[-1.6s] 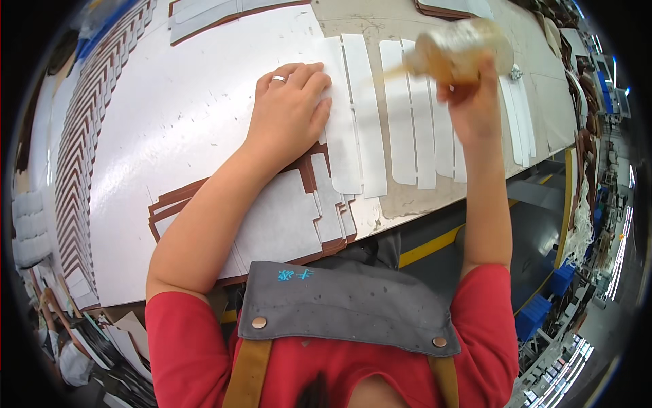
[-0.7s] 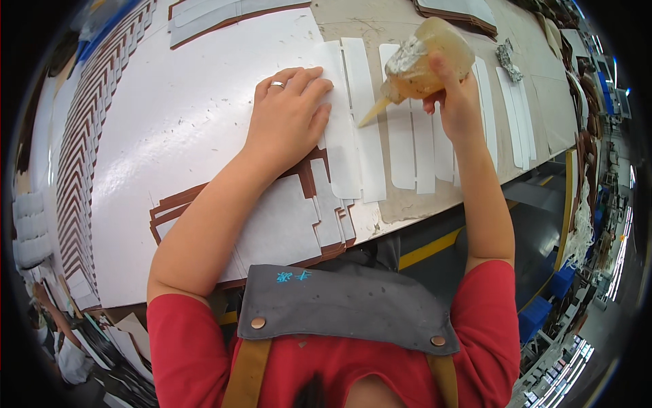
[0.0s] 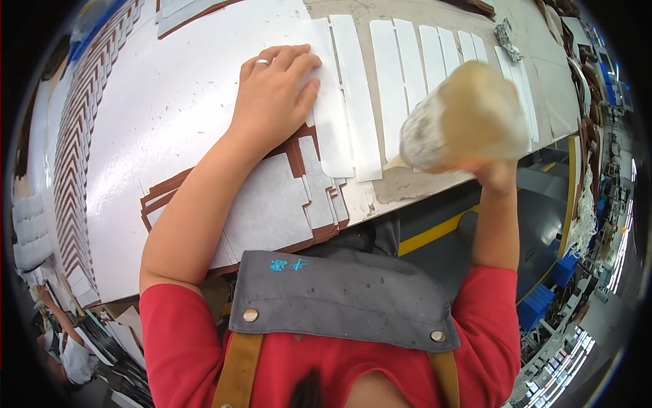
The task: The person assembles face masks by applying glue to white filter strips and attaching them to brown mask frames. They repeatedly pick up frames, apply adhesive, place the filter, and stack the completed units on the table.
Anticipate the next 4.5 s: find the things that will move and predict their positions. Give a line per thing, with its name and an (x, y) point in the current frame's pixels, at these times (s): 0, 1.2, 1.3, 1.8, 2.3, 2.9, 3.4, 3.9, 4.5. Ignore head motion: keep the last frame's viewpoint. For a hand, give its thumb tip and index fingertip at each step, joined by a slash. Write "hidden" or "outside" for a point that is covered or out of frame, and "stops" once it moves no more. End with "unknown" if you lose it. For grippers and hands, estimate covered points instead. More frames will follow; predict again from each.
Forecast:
glue squeeze bottle: (464, 120) (439, 28) (442, 42) (464, 100) (459, 6) (471, 54) (494, 82) (463, 10) (481, 101)
left hand: (310, 82)/(314, 64) (310, 84)/(318, 66) (310, 84)/(318, 65) (309, 82)/(316, 64) (373, 120)/(383, 100) (369, 123)/(378, 103) stops
right hand: (454, 165)/(478, 79) (449, 21)/(437, 22) (452, 37)/(443, 36) (491, 100)/(459, 84) outside (484, 51)/(470, 46) (521, 84)/(491, 69) outside (491, 106)/(478, 86)

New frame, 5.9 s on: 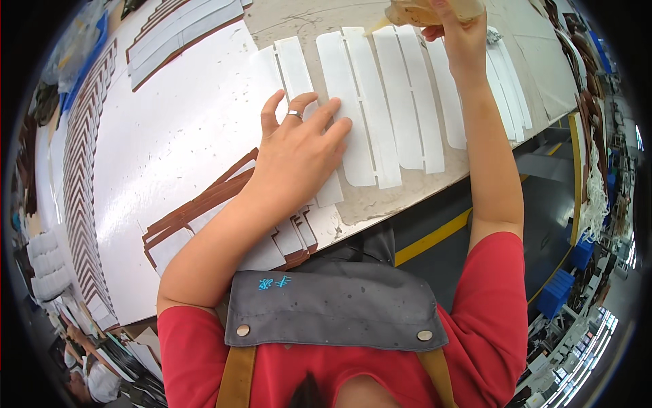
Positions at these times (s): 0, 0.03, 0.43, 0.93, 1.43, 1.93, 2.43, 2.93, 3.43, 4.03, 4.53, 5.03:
glue squeeze bottle: (432, 10) (433, 12) (458, 60) (487, 95) (457, 12) (470, 42) (483, 109) (458, 14) (478, 58) (511, 158) (469, 25) (477, 27)
left hand: (333, 143)/(344, 126) (333, 143)/(344, 126) (330, 142)/(343, 122) (334, 138)/(339, 121) (392, 156)/(395, 136) (385, 152)/(391, 135) stops
right hand: outside outside (470, 57)/(459, 51) (514, 97)/(484, 78) outside (482, 36)/(469, 33) (503, 106)/(481, 92) outside (489, 54)/(478, 50) (488, 194)/(529, 126) (477, 10)/(479, 4) (483, 14)/(482, 12)

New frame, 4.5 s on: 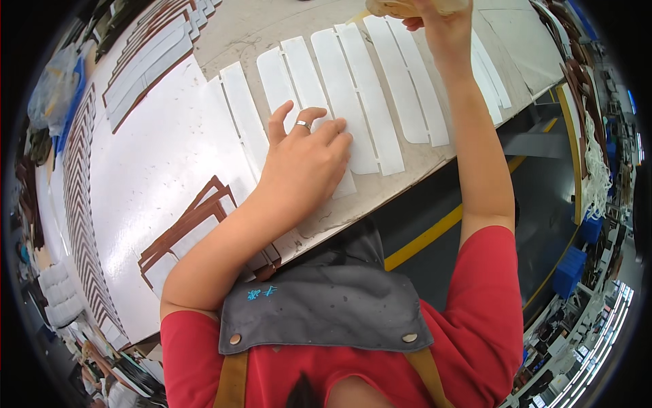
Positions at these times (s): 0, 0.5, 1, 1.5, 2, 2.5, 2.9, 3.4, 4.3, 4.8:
glue squeeze bottle: (410, 6) (424, 7) (459, 69) (485, 45) outside (469, 37) (485, 92) (456, 10) (493, 82) (516, 132)
left hand: (337, 154)/(343, 141) (336, 157)/(344, 142) (336, 153)/(345, 140) (342, 138)/(336, 134) (388, 131)/(391, 114) (385, 127)/(389, 112) (382, 124)/(386, 111) (385, 124)/(386, 113) (384, 118)/(387, 110) (384, 116)/(384, 108)
right hand: outside outside (470, 69)/(462, 61) (508, 46)/(488, 34) outside (479, 33)/(470, 31) (499, 92)/(489, 82) outside (502, 86)/(497, 68) (511, 158)/(540, 114)

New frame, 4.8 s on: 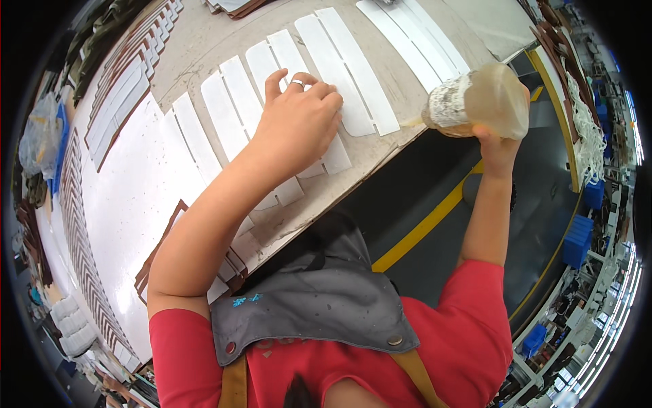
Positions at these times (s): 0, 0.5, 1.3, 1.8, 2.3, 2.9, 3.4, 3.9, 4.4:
glue squeeze bottle: (477, 103) outside (432, 17) (475, 78) (430, 79) (422, 85) stops
white slotted strip: (195, 163) (195, 163) (195, 163) (195, 163) (196, 166) (204, 165) (111, 207) (135, 263) (176, 278)
left hand: (329, 115)/(329, 107) (332, 119)/(332, 108) (331, 118)/(336, 107) (334, 107)/(335, 99) (221, 219)/(210, 206) (229, 227)/(226, 214) (109, 248)/(92, 243) (130, 304)/(121, 309) (167, 307)/(160, 302)
right hand: (468, 132)/(500, 77) outside (436, 13)/(443, 11) (500, 75)/(481, 64) (420, 64)/(441, 48) (332, 127)/(332, 93) (207, 151)/(220, 107) (179, 234)/(172, 197) (229, 257)/(213, 242)

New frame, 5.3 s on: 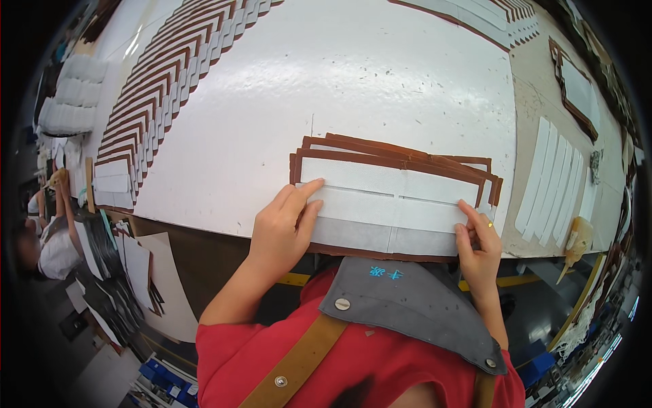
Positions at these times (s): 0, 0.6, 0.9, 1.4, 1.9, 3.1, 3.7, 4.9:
white slotted strip: (396, 197) (391, 196) (396, 195) (395, 195) (390, 195) (436, 1) outside (445, 4)
brown-edged white panel: (394, 209) (394, 209) (394, 209) (394, 209) (394, 209) (435, 14) (441, 8) (443, 11)
left hand: (315, 203)/(320, 182) (307, 205)/(313, 184) (358, 213)/(370, 197) (372, 219)/(382, 204) (368, 220)/(375, 203) outside outside outside
right hand: (459, 227)/(460, 202) (455, 225)/(458, 199) (424, 194)/(430, 179) (414, 179)/(414, 172) (410, 177)/(416, 163) (491, 25)/(489, 21) (490, 23)/(501, 19) (515, 18)/(519, 21)

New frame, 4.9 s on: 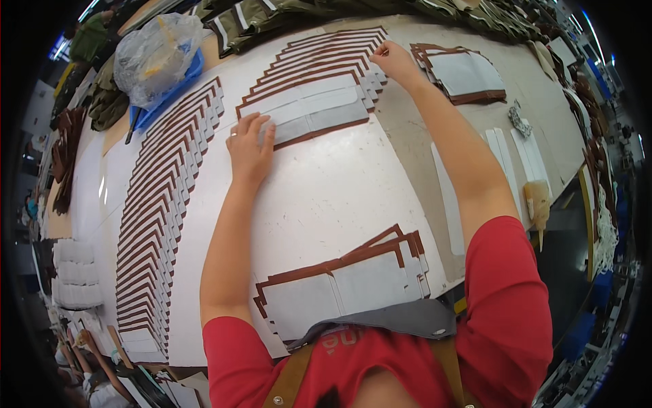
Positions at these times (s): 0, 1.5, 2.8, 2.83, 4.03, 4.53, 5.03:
white slotted strip: (450, 204) (342, 248) (347, 283) (347, 282) (338, 285) stops
left hand: (272, 127)/(266, 120) (277, 287)/(275, 282) (287, 320)/(284, 298) (287, 319)/(284, 298) (333, 306)/(335, 292) stops
right hand: (373, 57)/(379, 56) (424, 231)/(421, 202) (402, 286)/(396, 265) (403, 286)/(397, 265) (350, 270)/(347, 261) (342, 266)/(341, 263) (345, 271)/(342, 265)

